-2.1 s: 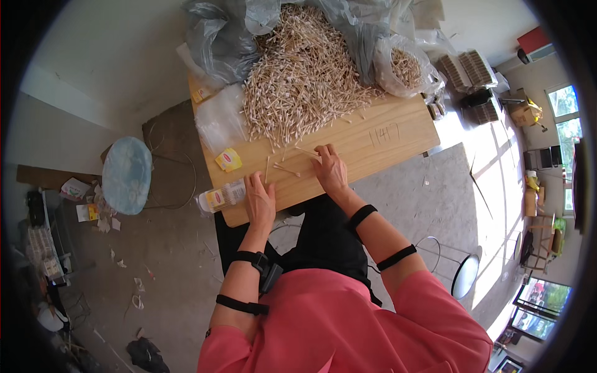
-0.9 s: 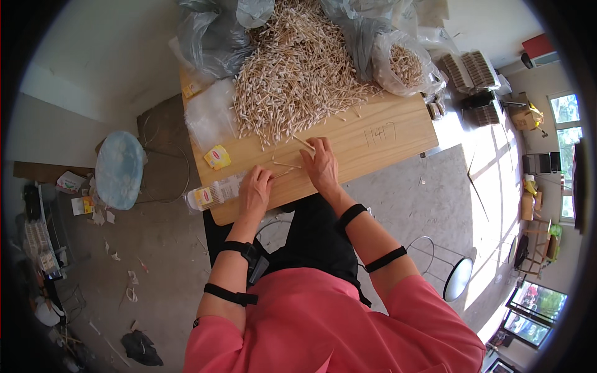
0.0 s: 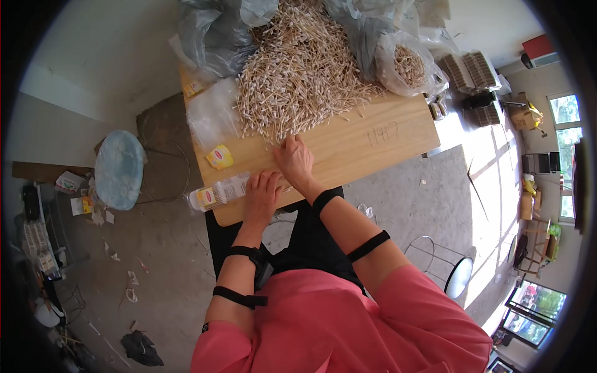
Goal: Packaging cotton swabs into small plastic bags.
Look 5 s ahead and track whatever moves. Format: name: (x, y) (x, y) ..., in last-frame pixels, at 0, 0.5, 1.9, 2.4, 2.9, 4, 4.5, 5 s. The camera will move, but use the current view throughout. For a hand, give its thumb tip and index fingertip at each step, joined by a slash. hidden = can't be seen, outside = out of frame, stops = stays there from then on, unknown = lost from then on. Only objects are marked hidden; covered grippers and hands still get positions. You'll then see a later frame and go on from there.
right hand: (278, 147)/(286, 147) (270, 147)/(274, 144) (291, 157)/(293, 155) (294, 143)/(302, 145) (301, 168)/(305, 163) (298, 158)/(302, 158) (306, 158)/(307, 154) (311, 161)/(311, 159)

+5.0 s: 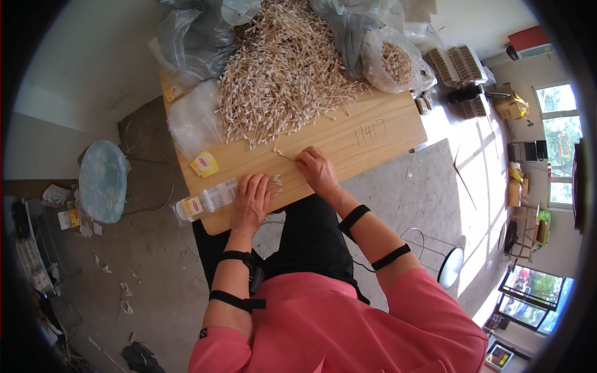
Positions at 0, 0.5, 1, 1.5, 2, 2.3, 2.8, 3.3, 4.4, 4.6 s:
right hand: (298, 163)/(299, 160) (273, 141)/(282, 141) (282, 160)/(285, 155) (291, 141)/(292, 135) (275, 146)/(276, 146) (273, 159)/(275, 158) (273, 155)/(275, 156) (275, 154)/(277, 153) (283, 155)/(282, 150) (281, 159)/(281, 155)

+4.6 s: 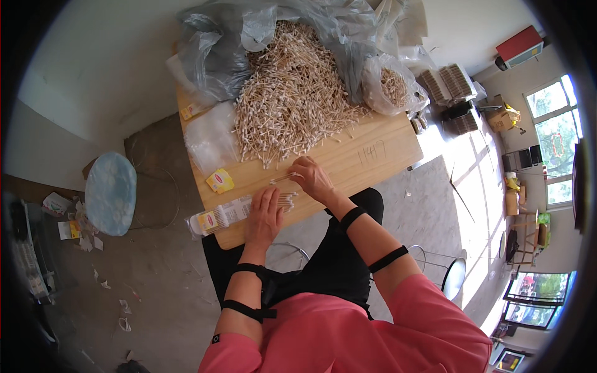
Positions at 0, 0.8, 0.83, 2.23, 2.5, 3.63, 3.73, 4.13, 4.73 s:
bunch of wooden cotton swabs: (282, 202) (279, 193) (278, 192) (259, 205) (259, 207) (238, 210) stops
left hand: (281, 212)/(277, 189) (271, 188)/(260, 170) (269, 188)/(259, 170) (263, 225)/(251, 195) (257, 218)/(251, 193) (238, 234)/(212, 207) (238, 234)/(212, 207) (239, 235)/(212, 207) (244, 237)/(216, 206)
right hand: (291, 178)/(291, 174) (291, 182)/(289, 173) (291, 182)/(288, 173) (261, 209)/(257, 186) (260, 211)/(257, 188) (244, 220)/(236, 197) (242, 220)/(234, 198) (241, 219)/(233, 197) (251, 211)/(253, 191)

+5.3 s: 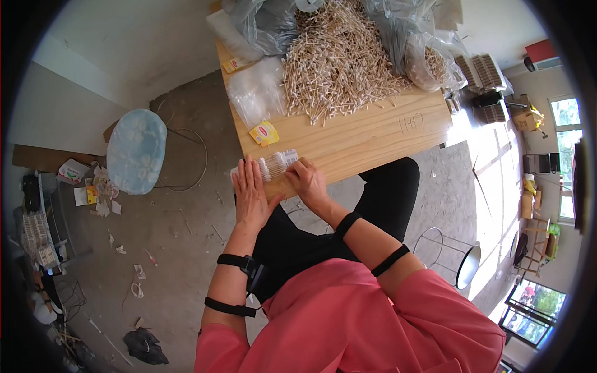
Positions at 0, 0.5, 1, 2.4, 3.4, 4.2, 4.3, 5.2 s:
bunch of wooden cotton swabs: hidden hidden hidden hidden hidden (300, 169) (299, 170) (310, 156)
right hand: (287, 174)/(290, 171) (287, 185)/(280, 171) (288, 155)/(280, 144) (324, 125)/(330, 126) (329, 153)/(328, 145) (313, 158)/(311, 154) (312, 153)/(309, 150) (336, 143)/(335, 140)

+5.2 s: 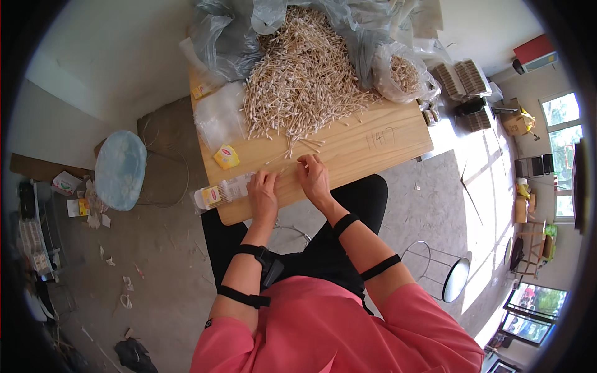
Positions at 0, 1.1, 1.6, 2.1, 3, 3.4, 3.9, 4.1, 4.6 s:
bunch of wooden cotton swabs: (274, 177) (273, 191) (272, 191) (275, 191) stops
left hand: (273, 184)/(275, 176) (270, 198)/(268, 195) (270, 199)/(268, 193) (274, 197)/(273, 182) stops
right hand: (300, 164)/(300, 160) (297, 148)/(302, 149) (280, 182)/(282, 180) (293, 166)/(299, 166) (297, 148)/(303, 150) (296, 171)/(300, 169) (311, 146)/(308, 144) (302, 150)/(300, 147) (287, 154)/(291, 152)

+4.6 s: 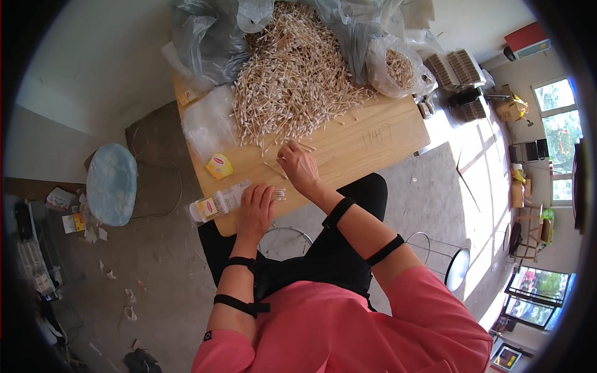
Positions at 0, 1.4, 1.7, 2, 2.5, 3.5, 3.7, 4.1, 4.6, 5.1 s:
bunch of wooden cotton swabs: (273, 196) (275, 194) (274, 194) (274, 195) (272, 191) (268, 184) stops
right hand: (281, 159)/(285, 157) (304, 148)/(305, 144) (295, 159)/(291, 155) (281, 156)/(280, 152) (286, 169)/(284, 159) (287, 173)/(283, 163) (284, 173)/(280, 161) (276, 196)/(269, 177) (272, 206)/(268, 182) (282, 172)/(280, 155)

